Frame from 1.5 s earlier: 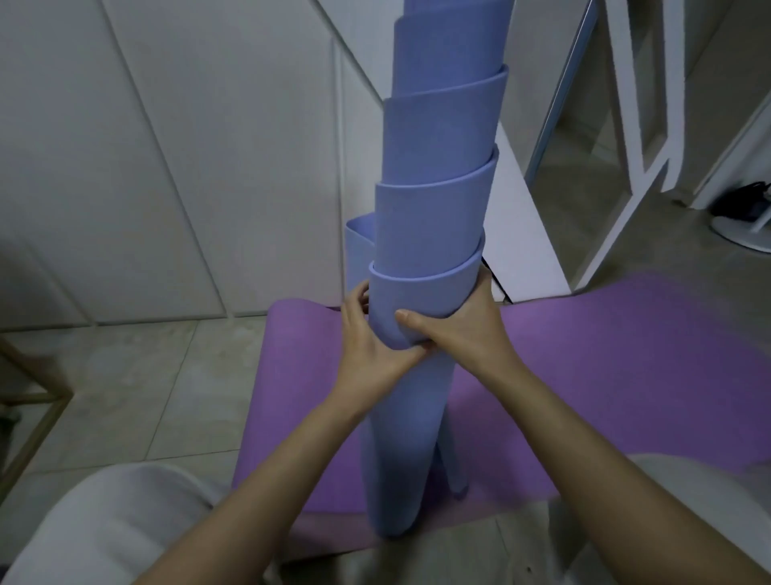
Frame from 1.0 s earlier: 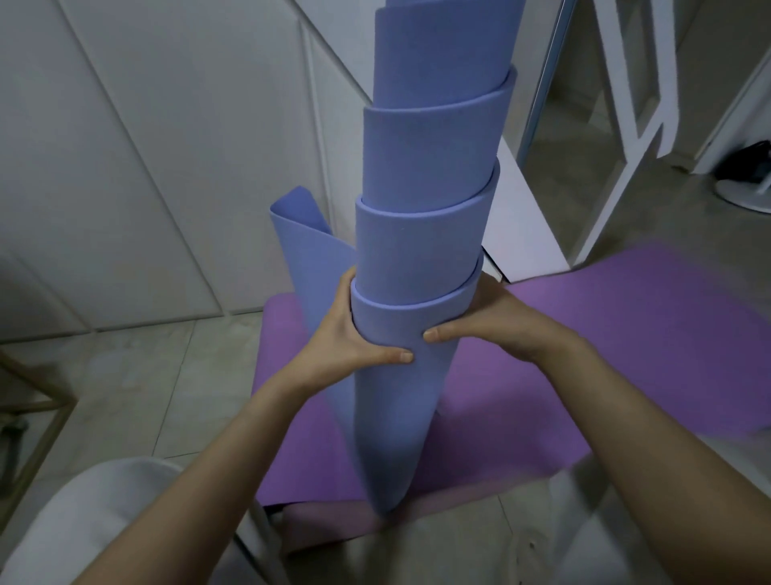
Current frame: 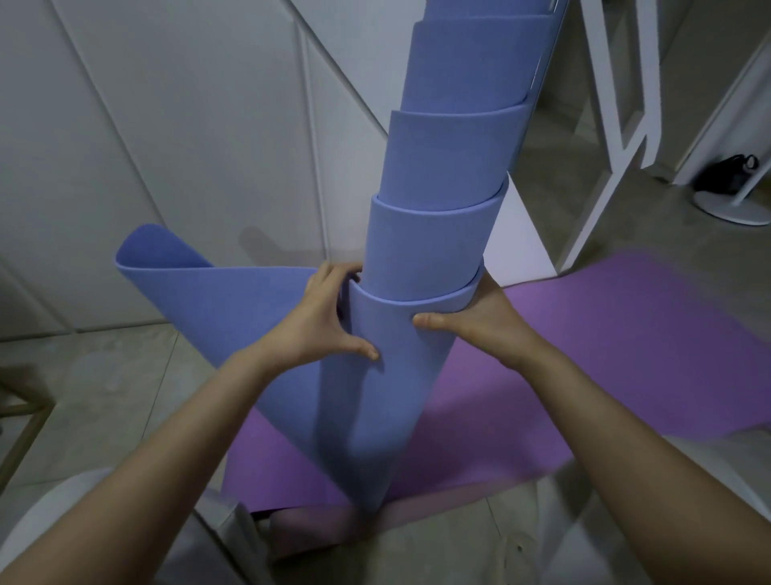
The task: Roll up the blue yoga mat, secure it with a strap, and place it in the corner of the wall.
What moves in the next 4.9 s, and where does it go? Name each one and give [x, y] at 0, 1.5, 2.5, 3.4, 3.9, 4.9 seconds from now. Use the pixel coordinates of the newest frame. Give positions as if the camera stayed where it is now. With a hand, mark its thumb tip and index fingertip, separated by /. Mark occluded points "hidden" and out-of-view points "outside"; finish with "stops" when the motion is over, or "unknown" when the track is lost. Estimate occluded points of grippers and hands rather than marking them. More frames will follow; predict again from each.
blue yoga mat: [404, 283] [373, 326] [365, 368] [401, 364] [441, 323] [459, 351]
left hand: [385, 354]/[370, 268] [348, 175]/[381, 212] [364, 247]/[367, 225] [352, 330]/[373, 291] [394, 293]/[404, 282] [425, 243]/[448, 247]
right hand: [403, 321]/[430, 257] [380, 313]/[429, 272] [423, 242]/[414, 263] [471, 283]/[465, 268] [500, 263]/[498, 240] [488, 283]/[474, 255]

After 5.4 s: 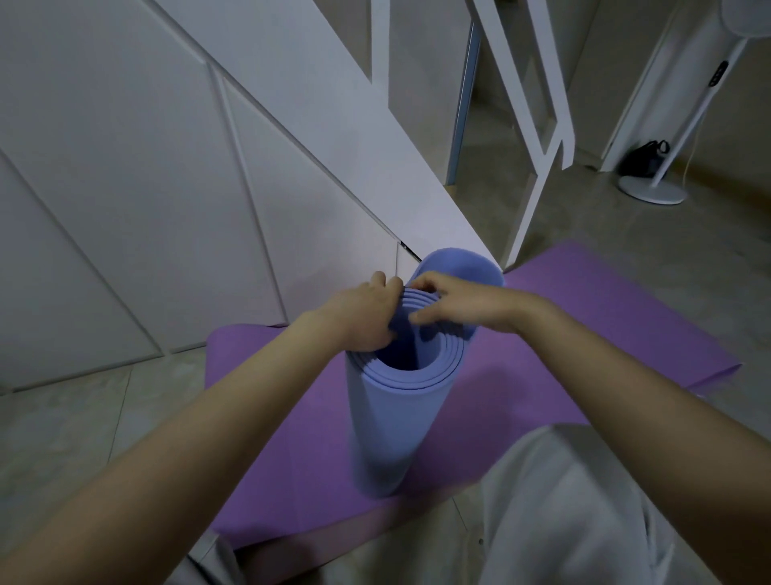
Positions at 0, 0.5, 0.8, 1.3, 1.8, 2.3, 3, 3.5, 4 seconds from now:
blue yoga mat: [398, 392] [382, 391] [377, 379] [396, 393] [399, 398] [398, 392] [411, 393] [417, 406] [422, 393]
left hand: [393, 325]/[392, 294] [355, 308]/[362, 288] [336, 301]/[329, 279] [366, 302]/[353, 296] [418, 301]/[409, 273] [403, 289]/[418, 262] [399, 290]/[448, 260] [438, 336]/[460, 314] [442, 295]/[453, 276]
right hand: [410, 317]/[405, 294] [450, 292]/[462, 285] [444, 318]/[441, 323] [393, 303]/[421, 308] [416, 315]/[432, 301] [447, 314]/[433, 313] [500, 311]/[499, 322] [513, 309]/[510, 319] [505, 323]/[505, 334]

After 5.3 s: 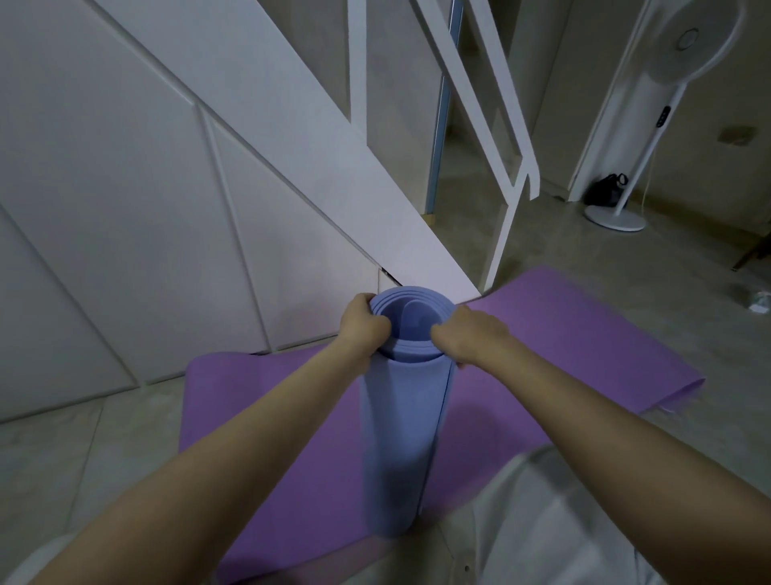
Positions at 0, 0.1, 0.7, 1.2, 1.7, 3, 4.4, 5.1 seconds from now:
blue yoga mat: [406, 404] [403, 388] [415, 398] [361, 433] [214, 399] outside outside outside
left hand: [377, 329]/[380, 303] [374, 325]/[375, 292] [399, 378]/[377, 348] [343, 374]/[354, 353] [178, 382]/[163, 352] outside outside outside
right hand: [444, 332]/[452, 340] [440, 317]/[456, 316] [427, 369]/[436, 345] [376, 398]/[394, 397] [225, 354]/[237, 333] outside outside outside

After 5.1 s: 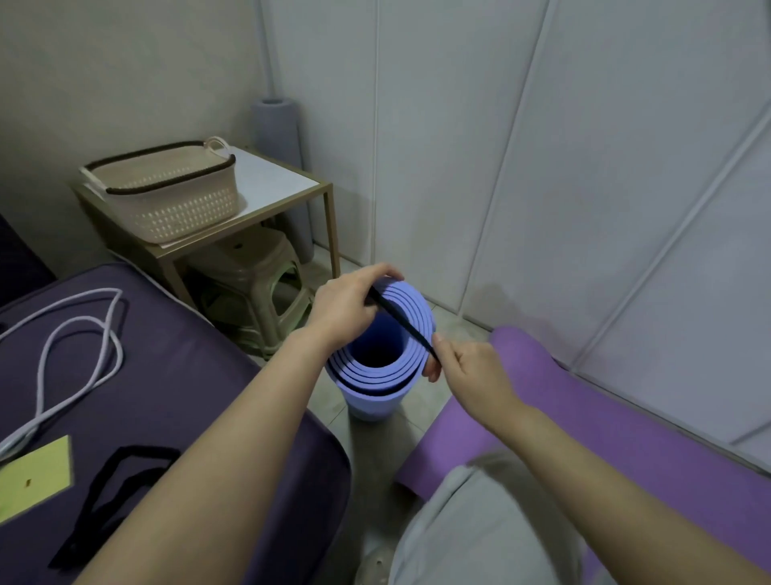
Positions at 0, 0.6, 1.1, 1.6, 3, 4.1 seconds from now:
blue yoga mat: [377, 359] [396, 360] [394, 360] [387, 351] [375, 374] [384, 377]
black elastic strap: [404, 322] [425, 327] [415, 313] [388, 294] [378, 268] [397, 291]
left hand: [378, 297]/[401, 275] [396, 295]/[419, 271] [404, 296]/[424, 275] [377, 276]/[375, 285] [366, 304]/[350, 277] [390, 309]/[368, 298]
right hand: [435, 333]/[428, 377] [420, 320]/[437, 357] [429, 319]/[449, 327] [424, 300]/[440, 302] [413, 321]/[419, 281] [416, 299]/[429, 309]

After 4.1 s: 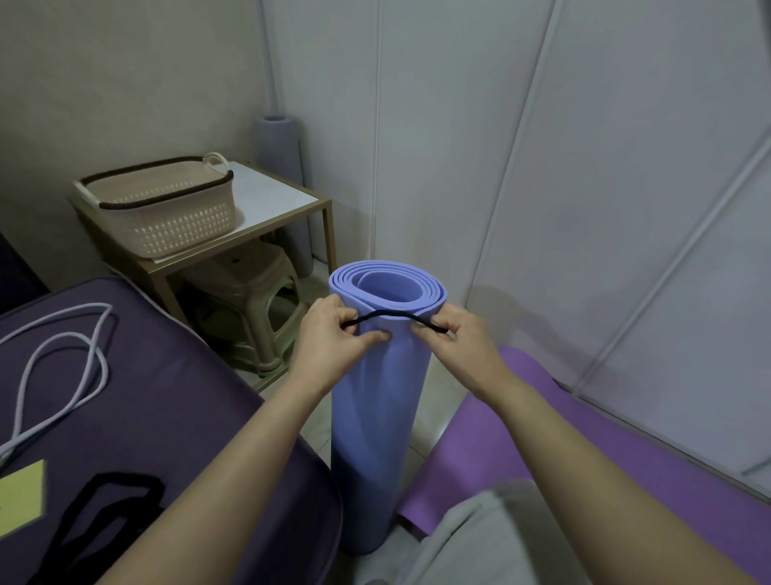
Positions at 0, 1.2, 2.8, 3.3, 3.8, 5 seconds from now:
blue yoga mat: [377, 404] [369, 408] [422, 422] [428, 434] [417, 433] [421, 394]
black elastic strap: [392, 314] [371, 385] [440, 411] [436, 425] [422, 432] [406, 417]
left hand: [384, 332]/[361, 320] [333, 377]/[341, 380] [380, 387]/[375, 385] [382, 397]/[385, 409] [384, 346]/[391, 366] [368, 396]/[360, 386]
right hand: [411, 322]/[425, 333] [412, 384]/[405, 382] [440, 333]/[477, 352] [442, 347]/[482, 359] [469, 359]/[452, 336] [444, 357]/[457, 344]

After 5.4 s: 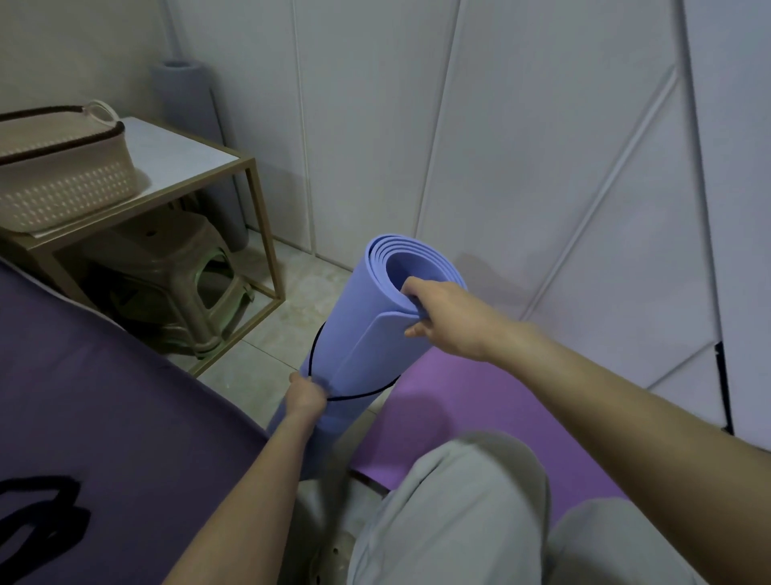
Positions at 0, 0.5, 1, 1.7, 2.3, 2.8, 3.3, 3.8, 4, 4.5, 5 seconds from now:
blue yoga mat: [361, 356] [361, 363] [361, 369] [358, 372] [344, 380] [341, 392] [351, 392] [292, 365] [267, 343] [283, 312] [255, 269]
black elastic strap: [347, 397] [351, 402] [357, 413] [346, 423] [343, 442] [336, 451] [341, 451] [288, 437] [266, 410] [284, 369] [262, 306]
left hand: [312, 388]/[302, 381] [317, 320]/[324, 333] [317, 346]/[314, 354] [299, 399]/[301, 398] [303, 370]/[308, 386] [284, 401]/[288, 403] [324, 304]/[325, 296] [205, 422]/[213, 381] [181, 447]/[174, 421] [184, 417]/[167, 389] [158, 355]/[141, 342]
right hand: [407, 325]/[414, 310] [457, 314]/[423, 304] [363, 303]/[404, 306] [403, 318]/[406, 301] [392, 328]/[376, 294] [350, 335]/[368, 315] [368, 341]/[388, 302] [299, 324]/[313, 277] [284, 329]/[285, 287] [295, 287]/[302, 260] [236, 224]/[249, 201]

